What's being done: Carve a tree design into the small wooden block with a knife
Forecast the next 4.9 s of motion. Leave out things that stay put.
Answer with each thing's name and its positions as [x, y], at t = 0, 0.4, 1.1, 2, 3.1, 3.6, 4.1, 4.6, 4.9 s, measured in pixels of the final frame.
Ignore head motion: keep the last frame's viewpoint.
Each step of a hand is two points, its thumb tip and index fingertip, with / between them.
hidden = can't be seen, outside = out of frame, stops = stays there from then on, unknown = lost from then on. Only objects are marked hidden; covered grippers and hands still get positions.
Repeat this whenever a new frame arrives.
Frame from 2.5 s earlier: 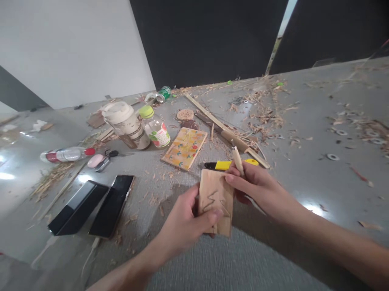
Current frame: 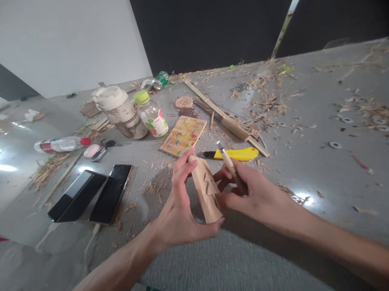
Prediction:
small carved wooden block: [206, 191] [207, 191] [207, 192] [207, 190] [202, 215] [193, 216] [188, 228] [191, 222] [192, 222]
wooden-handled carving knife: [230, 164] [228, 165] [228, 166] [230, 165] [248, 203] [250, 218] [239, 221] [239, 210] [242, 209]
left hand: [220, 218]/[195, 162] [220, 217]/[201, 164] [220, 218]/[206, 167] [222, 219]/[203, 166] [210, 238]/[190, 197] [196, 231]/[164, 181] [175, 205]/[167, 179] [177, 206]/[172, 181] [178, 207]/[173, 183]
right hand: [217, 196]/[217, 184] [216, 197]/[217, 185] [217, 199]/[217, 186] [217, 197]/[221, 184] [221, 224]/[239, 219] [217, 242]/[235, 225] [209, 245]/[225, 232] [212, 232]/[224, 221] [214, 231]/[226, 221]

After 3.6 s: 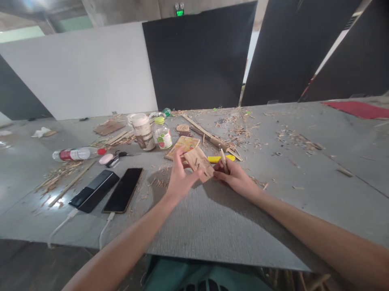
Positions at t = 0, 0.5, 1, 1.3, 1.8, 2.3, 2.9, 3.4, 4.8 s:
small carved wooden block: [199, 164] [197, 173] [197, 174] stops
wooden-handled carving knife: [224, 160] [220, 164] [220, 162] [221, 161] [221, 162] [210, 168] [210, 170] [210, 170] [222, 160]
left hand: [202, 168]/[186, 148] [191, 160]/[185, 152] [191, 163]/[186, 155] [191, 164]/[187, 155] [191, 164]/[190, 158] [193, 165]/[192, 162] [195, 167]/[194, 163] [195, 167]/[195, 162] [194, 163]/[186, 156]

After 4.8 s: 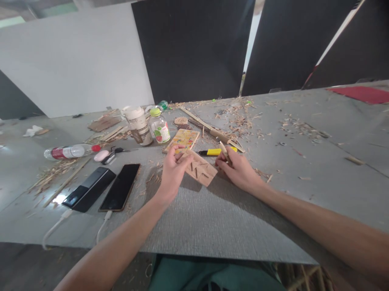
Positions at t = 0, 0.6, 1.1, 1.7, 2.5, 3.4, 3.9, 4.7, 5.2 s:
wooden-handled carving knife: [224, 151] [219, 154] [219, 154] [218, 154] [218, 154] [219, 154] [218, 153] [214, 160] [212, 163]
left hand: [193, 156]/[185, 149] [194, 158]/[187, 150] [195, 158]/[187, 150] [195, 158]/[188, 150] [195, 158]/[188, 151] [193, 158]/[186, 151] [189, 158]/[183, 152] [193, 162]/[189, 156] [193, 163]/[189, 156]
right hand: [219, 161]/[223, 161] [218, 166]/[222, 167] [217, 165]/[222, 167] [217, 165]/[222, 167] [217, 165]/[222, 167] [216, 163]/[222, 168] [214, 162]/[220, 168] [213, 173]/[217, 168] [214, 175]/[218, 171]

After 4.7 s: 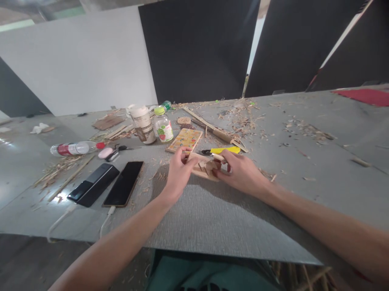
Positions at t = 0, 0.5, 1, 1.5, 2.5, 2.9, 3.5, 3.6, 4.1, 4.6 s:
small carved wooden block: [204, 167] [203, 169] [204, 170] [203, 169] [201, 169] [202, 166] [196, 166] [195, 166] [191, 166] [189, 172]
left hand: [197, 159]/[193, 152] [198, 159]/[194, 153] [198, 160]/[194, 153] [200, 159]/[194, 152] [199, 155]/[196, 148] [204, 158]/[202, 146] [195, 150]/[198, 151] [192, 148]/[196, 149] [181, 143]/[191, 145] [189, 148]/[198, 158]
right hand: [217, 169]/[221, 165] [218, 172]/[222, 168] [217, 173]/[223, 169] [216, 172]/[222, 168] [210, 172]/[221, 173] [211, 174]/[225, 172] [213, 161]/[218, 171] [214, 161]/[217, 171] [215, 157]/[218, 170] [218, 160]/[221, 172]

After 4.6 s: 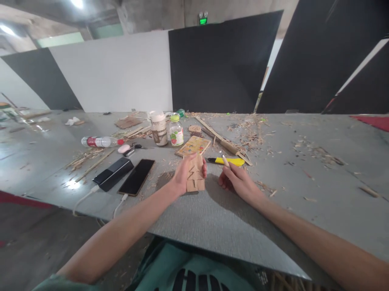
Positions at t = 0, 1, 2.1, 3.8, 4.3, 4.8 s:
small carved wooden block: [195, 173] [194, 173] [197, 167] [196, 173] [208, 156] [240, 139]
wooden-handled carving knife: [226, 162] [225, 161] [223, 168] [219, 169] [236, 146] [256, 130]
left hand: [197, 154]/[204, 163] [191, 149]/[202, 163] [190, 150]/[195, 152] unknown
right hand: [220, 166]/[222, 178] [219, 165]/[221, 178] [212, 177]/[219, 179] [207, 179]/[217, 180] [223, 157]/[233, 157] [243, 136]/[248, 136]

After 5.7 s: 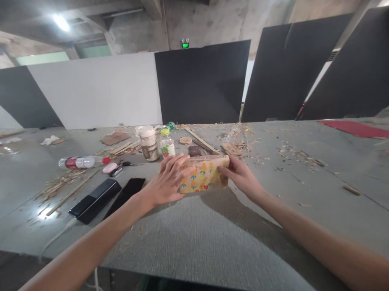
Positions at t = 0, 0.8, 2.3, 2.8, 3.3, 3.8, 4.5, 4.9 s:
yellow patterned flat pouch: [203, 175] [211, 174] [205, 178] stops
left hand: [185, 191]/[196, 170] [196, 161]/[194, 165] [188, 166]/[186, 170] [189, 166]/[185, 171] [188, 166]/[184, 172] [188, 167]/[184, 173] [188, 167]/[184, 172] [182, 162]/[181, 168]
right hand: [217, 166]/[220, 167] [228, 163]/[234, 172] [218, 176]/[224, 173] [222, 172]/[224, 173] [224, 168]/[228, 175] stops

